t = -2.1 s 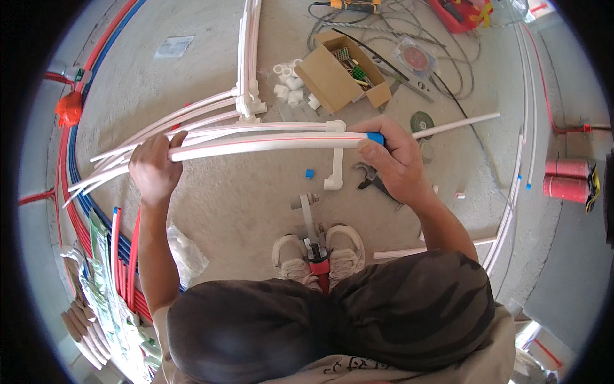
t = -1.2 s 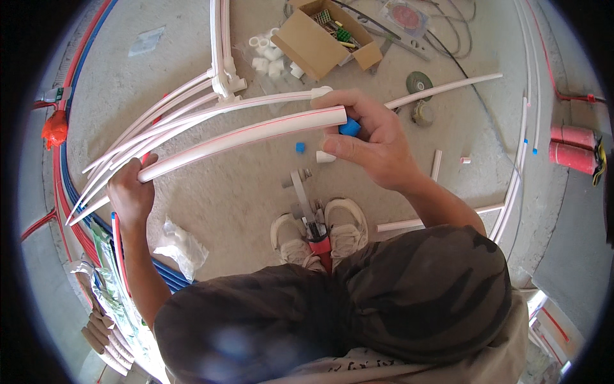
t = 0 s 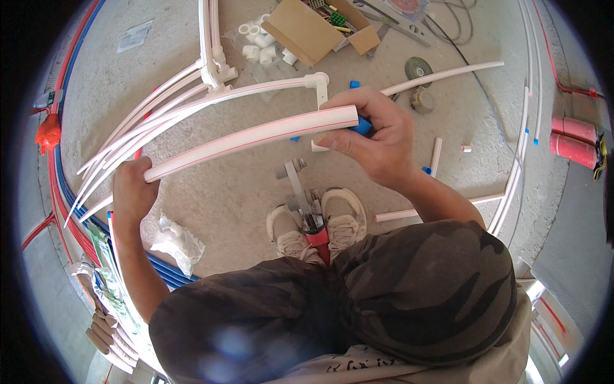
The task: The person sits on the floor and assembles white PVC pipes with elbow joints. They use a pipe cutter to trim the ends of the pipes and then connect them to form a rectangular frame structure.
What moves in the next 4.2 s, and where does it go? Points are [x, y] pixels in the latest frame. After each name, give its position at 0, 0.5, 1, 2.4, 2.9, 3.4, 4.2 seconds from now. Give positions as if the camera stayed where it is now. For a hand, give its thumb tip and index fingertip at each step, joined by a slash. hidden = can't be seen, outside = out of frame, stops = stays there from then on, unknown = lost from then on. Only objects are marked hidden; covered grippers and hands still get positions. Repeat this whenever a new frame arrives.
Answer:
long white pipe with red stripe: [201, 154] [132, 84] [108, 104] [126, 166] [56, 219] [165, 131] [108, 177]
blue pipe end cap: [363, 126] [431, 69] [391, 49] hidden hidden hidden hidden
left hand: [152, 171]/[145, 177] [72, 153]/[70, 144] unknown
right hand: [325, 137]/[325, 111] [441, 53]/[428, 40] [395, 39]/[382, 30] [402, 66]/[397, 67] [388, 115]/[394, 114] [386, 102]/[322, 106] [296, 144]/[274, 145]

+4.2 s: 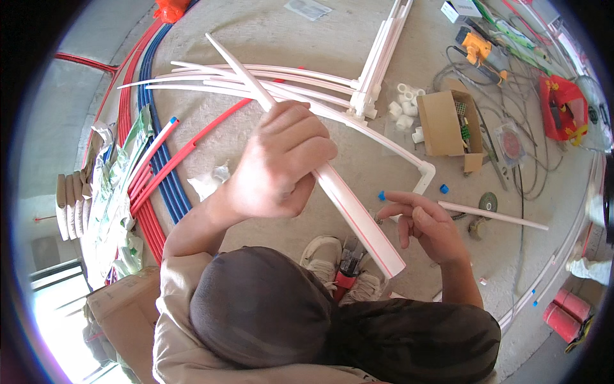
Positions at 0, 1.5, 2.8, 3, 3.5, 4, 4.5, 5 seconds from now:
long white pipe with red stripe: [273, 108] [259, 94] [301, 109] [314, 121] [262, 168] [278, 191] [257, 180] [250, 183]
left hand: [311, 168]/[325, 157] [331, 179]/[340, 131] [359, 187]/[364, 165] [384, 199]/[385, 182] [331, 209]/[323, 197] [369, 217]/[361, 208] [338, 216]/[327, 208] [322, 230]/[316, 221]
right hand: [413, 211]/[388, 197] [402, 224]/[392, 220] [403, 227]/[397, 218] [416, 217]/[425, 188] [413, 228]/[417, 228] [426, 188]/[411, 185] [413, 208]/[413, 205] [392, 210]/[401, 210]

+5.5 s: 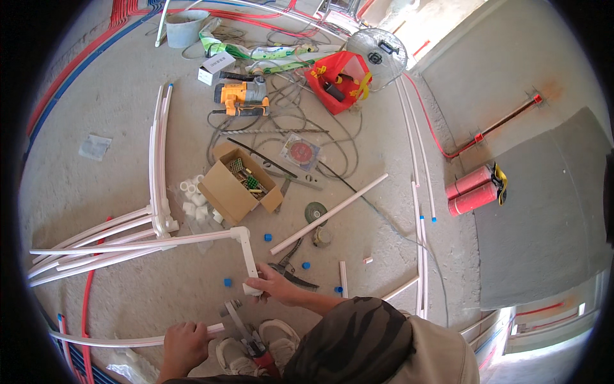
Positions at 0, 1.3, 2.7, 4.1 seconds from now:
long white pipe with red stripe: [134, 343] [125, 345] [141, 333] [151, 334]
white pipe with double-elbow fitting: [163, 242] [124, 236] [163, 270] [163, 270]
left hand: [212, 341]/[200, 339] [222, 334]/[209, 334] [204, 326]/[192, 326] [207, 327]/[193, 330]
right hand: [248, 280]/[247, 277] [287, 252]/[273, 268] [254, 303]/[250, 299] [255, 309]/[248, 304]

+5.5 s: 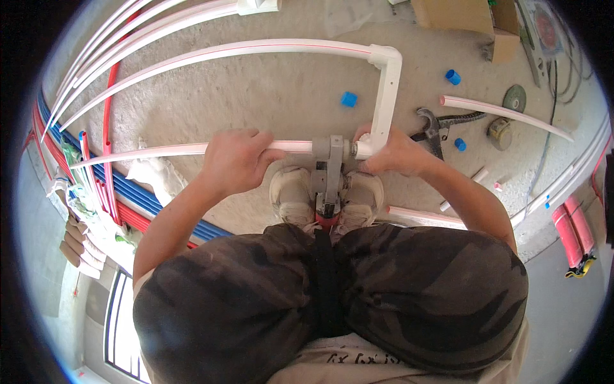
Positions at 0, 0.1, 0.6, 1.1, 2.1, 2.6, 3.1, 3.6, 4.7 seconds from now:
long white pipe with red stripe: [187, 149] [186, 151] [186, 155] [188, 160] [191, 158] [177, 159] [169, 155] [172, 152] [181, 148]
white pipe with double-elbow fitting: [245, 47] [242, 50] [254, 52] [252, 56] [252, 54] [228, 52] [204, 50] [221, 48] [232, 49]
left hand: [282, 155]/[259, 152] [282, 156]/[260, 153] [287, 166]/[268, 163] [289, 169]/[270, 165] [291, 172]/[270, 168] [298, 165]/[276, 159] [303, 150]/[280, 140] [305, 157]/[285, 150] [300, 156]/[277, 147]
right hand: [364, 170]/[359, 150] [361, 174]/[360, 153] [364, 181]/[365, 160] [359, 182]/[361, 162] [355, 184]/[357, 162] [358, 177]/[359, 154] [362, 161]/[362, 138] [361, 169]/[361, 145] [358, 169]/[358, 143]

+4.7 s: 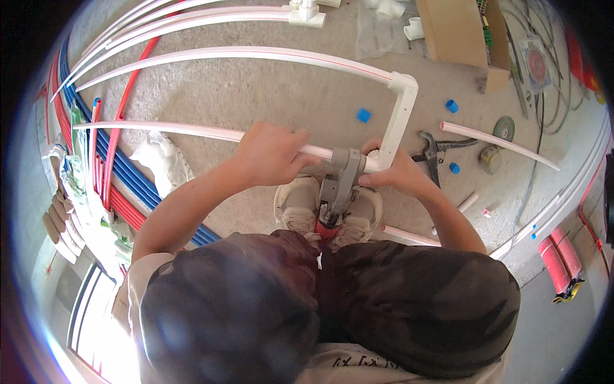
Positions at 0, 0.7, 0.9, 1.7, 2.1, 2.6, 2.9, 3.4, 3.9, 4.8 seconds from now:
long white pipe with red stripe: [201, 131] [212, 131] [187, 126] [274, 149] [269, 163] [267, 160] [267, 157] [224, 131] [265, 153] [264, 153]
white pipe with double-elbow fitting: [269, 53] [287, 49] [291, 49] [386, 44] [378, 40] [371, 39] [371, 38] [320, 23] [358, 29] [354, 31]
left hand: [313, 160]/[292, 149] [306, 157]/[287, 148] [272, 140]/[255, 136] [368, 207]/[342, 189] [375, 222]/[347, 202] [379, 222]/[350, 201] [378, 219]/[350, 200] [381, 214]/[356, 197] [371, 210]/[350, 193] [378, 208]/[355, 193]
right hand: [364, 180]/[365, 157] [375, 165]/[371, 153] [379, 170]/[374, 157] [447, 206]/[427, 199] [455, 224]/[428, 215] [454, 221]/[424, 214] [452, 221]/[424, 212] [450, 214]/[436, 194] [440, 210]/[418, 201] [433, 205]/[418, 198]

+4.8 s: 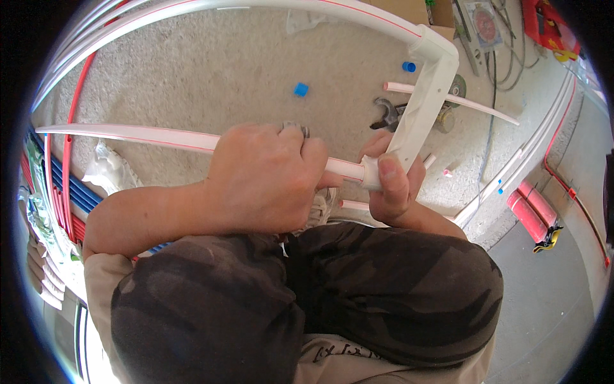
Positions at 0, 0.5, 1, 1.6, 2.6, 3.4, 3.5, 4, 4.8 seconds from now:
long white pipe with red stripe: [197, 142] [197, 144] [190, 138] [178, 111] [156, 121] [147, 133] [144, 146] [93, 301] hidden
white pipe with double-elbow fitting: [278, 3] [276, 8] [297, 10] [241, 4] [219, 60] [204, 74] [201, 86] [97, 66] [591, 282]
left hand: [324, 178]/[296, 167] [327, 178]/[298, 167] [323, 174]/[298, 161] [146, 127]/[177, 98] [77, 88]/[102, 132] [95, 95]/[110, 137] [89, 104]/[107, 147] unknown
right hand: [384, 166]/[368, 163] [382, 162]/[366, 163] [379, 153]/[365, 153] [380, 123]/[354, 136] [331, 181]/[343, 158] [306, 90]/[310, 77] [289, 113]/[292, 108] [297, 121]/[297, 87] [543, 246]/[550, 219]

